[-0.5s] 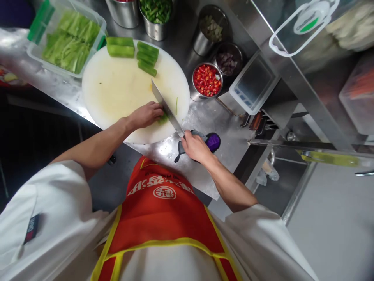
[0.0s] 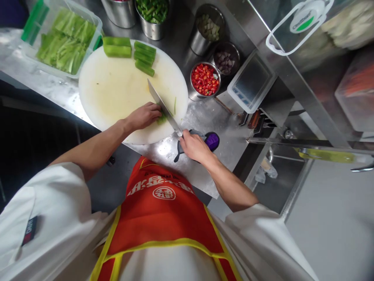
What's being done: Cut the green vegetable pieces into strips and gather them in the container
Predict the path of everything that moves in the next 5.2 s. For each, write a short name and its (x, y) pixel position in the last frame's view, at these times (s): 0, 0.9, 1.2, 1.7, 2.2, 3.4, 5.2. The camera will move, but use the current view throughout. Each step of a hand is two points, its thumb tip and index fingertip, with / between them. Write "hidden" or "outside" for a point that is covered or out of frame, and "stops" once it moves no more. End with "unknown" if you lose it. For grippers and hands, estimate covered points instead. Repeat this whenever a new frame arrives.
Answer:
cleaver with black handle: (168, 115) (167, 115) (166, 116) (165, 117) (166, 117) (167, 122) (202, 128)
green pepper piece cut into strips: (161, 118) (163, 115) (164, 114) (164, 114) (164, 114) (165, 110) (161, 108)
left hand: (158, 117)/(162, 118) (158, 118)/(162, 118) (158, 118)/(160, 119) (158, 120)/(160, 119) (158, 120)/(160, 120) (157, 120)/(159, 121) (151, 92)/(147, 94)
right hand: (182, 140)/(183, 139) (180, 140)/(181, 141) (178, 142)/(179, 142) (179, 142)/(180, 142) (178, 142)/(179, 142) (179, 147)/(180, 147) (212, 145)/(207, 148)

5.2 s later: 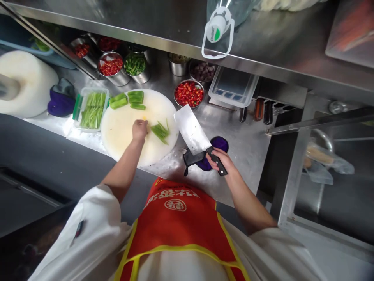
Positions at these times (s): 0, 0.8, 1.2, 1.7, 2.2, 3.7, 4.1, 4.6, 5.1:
cleaver with black handle: (198, 138) (146, 151) (89, 120) (121, 138) (150, 151) (160, 147) (162, 142) stops
green pepper piece cut into strips: (160, 131) (132, 125) (96, 97) hidden hidden hidden hidden hidden hidden
stack of dark green pepper pieces: (137, 99) (137, 99) (137, 99) (137, 99) (137, 99) (143, 100) (148, 101) (151, 109) (144, 135)
left hand: (148, 122)/(146, 124) (136, 122)/(128, 121) (98, 98)/(96, 96) (102, 103)/(104, 104) (112, 100)/(115, 101) (144, 110)/(145, 93) (154, 108)/(148, 98) (154, 117)/(158, 106) (149, 141)/(148, 126)
right hand: (211, 152)/(210, 156) (148, 168)/(151, 168) (91, 135)/(98, 134) (113, 163)/(118, 164) (143, 175)/(147, 175) (154, 162)/(159, 164) (156, 158)/(160, 160) (156, 158)/(158, 157) (157, 157)/(159, 157)

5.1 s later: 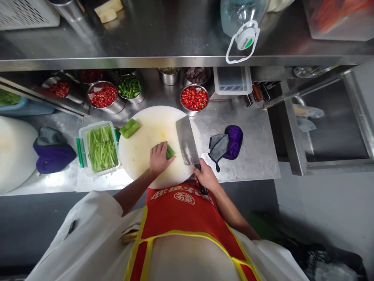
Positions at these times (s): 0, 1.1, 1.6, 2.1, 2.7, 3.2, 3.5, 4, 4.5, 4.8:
cleaver with black handle: (189, 149) (182, 158) (178, 162) (176, 156) (183, 163) (178, 157) (180, 160) (178, 157) (182, 162) (177, 156)
stack of dark green pepper pieces: (168, 151) (141, 147) stops
left hand: (172, 155)/(165, 142) (172, 155)/(173, 153) (170, 155)/(170, 156) (172, 155)/(172, 154) stops
right hand: (193, 167)/(194, 166) (195, 179)/(193, 177) (196, 187)/(191, 178) (190, 178)/(187, 175) (196, 185)/(193, 181) (192, 179)/(189, 176) (195, 184)/(193, 180) (191, 178)/(190, 177) (195, 184)/(192, 180) (190, 177)/(188, 175)

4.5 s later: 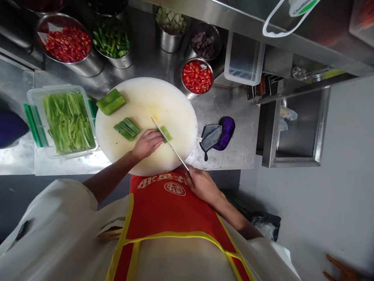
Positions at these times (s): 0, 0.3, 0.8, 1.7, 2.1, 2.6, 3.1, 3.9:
cleaver with black handle: (174, 150) (169, 143) (171, 146) (169, 144) (173, 148) (169, 144) (176, 139) (168, 157)
green pepper piece cut into thin slices: (165, 134) (165, 134) (165, 134) (165, 134) (166, 134) (166, 134) (166, 135) (162, 142)
left hand: (162, 142)/(165, 141) (162, 142)/(164, 141) (162, 142)/(164, 141) (161, 141)/(164, 141) (161, 142)/(165, 141) (161, 142)/(165, 141) (162, 143)/(163, 142) (153, 152)/(160, 145)
right hand: (185, 173)/(182, 169) (181, 166)/(179, 164) (184, 171)/(182, 169) (182, 167)/(179, 166) (186, 172)/(183, 170) (181, 167)/(179, 166) (188, 180)/(181, 159) (171, 187)/(164, 172)

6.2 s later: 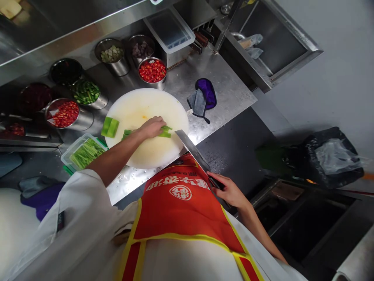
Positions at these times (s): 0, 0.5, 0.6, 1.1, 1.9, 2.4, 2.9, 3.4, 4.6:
cleaver with black handle: (198, 157) (197, 161) (196, 161) (193, 159) (191, 154) (189, 153) (182, 147) (180, 148) (179, 145)
green pepper piece cut into thin slices: (165, 131) (167, 133) (168, 132) (166, 128) (167, 126) (166, 122) (166, 125) (166, 124) (159, 123)
left hand: (162, 131)/(165, 129) (161, 135)/(166, 132) (162, 135)/(166, 132) (162, 129)/(164, 129) (163, 129)/(167, 129) (162, 126)/(165, 119) (165, 129)/(167, 124) (163, 126)/(165, 126) (157, 126)/(158, 119)
right hand: (212, 187)/(204, 173) (204, 188)/(198, 169) (203, 187)/(197, 168) (199, 186)/(193, 167) (196, 182)/(192, 162) (194, 181)/(191, 161) (183, 171)/(183, 152) (183, 173)/(182, 153) (187, 170)/(182, 154)

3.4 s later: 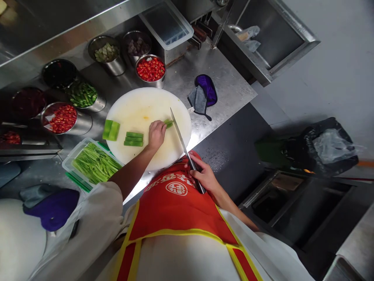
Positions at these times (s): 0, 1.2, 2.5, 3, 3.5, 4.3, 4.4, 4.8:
cleaver with black handle: (185, 148) (183, 145) (190, 139) (190, 134) stops
green pepper piece cut into thin slices: (167, 123) (161, 123) (163, 121) (161, 112) (161, 113) (160, 113) stops
left hand: (165, 126)/(166, 126) (158, 126)/(159, 119) (159, 125)/(164, 121) (168, 118)/(161, 107) (169, 115)/(154, 106) (166, 114)/(151, 107) stops
right hand: (189, 173)/(186, 153) (193, 170)/(186, 153) (200, 164)/(195, 146) (200, 161)/(195, 144) stops

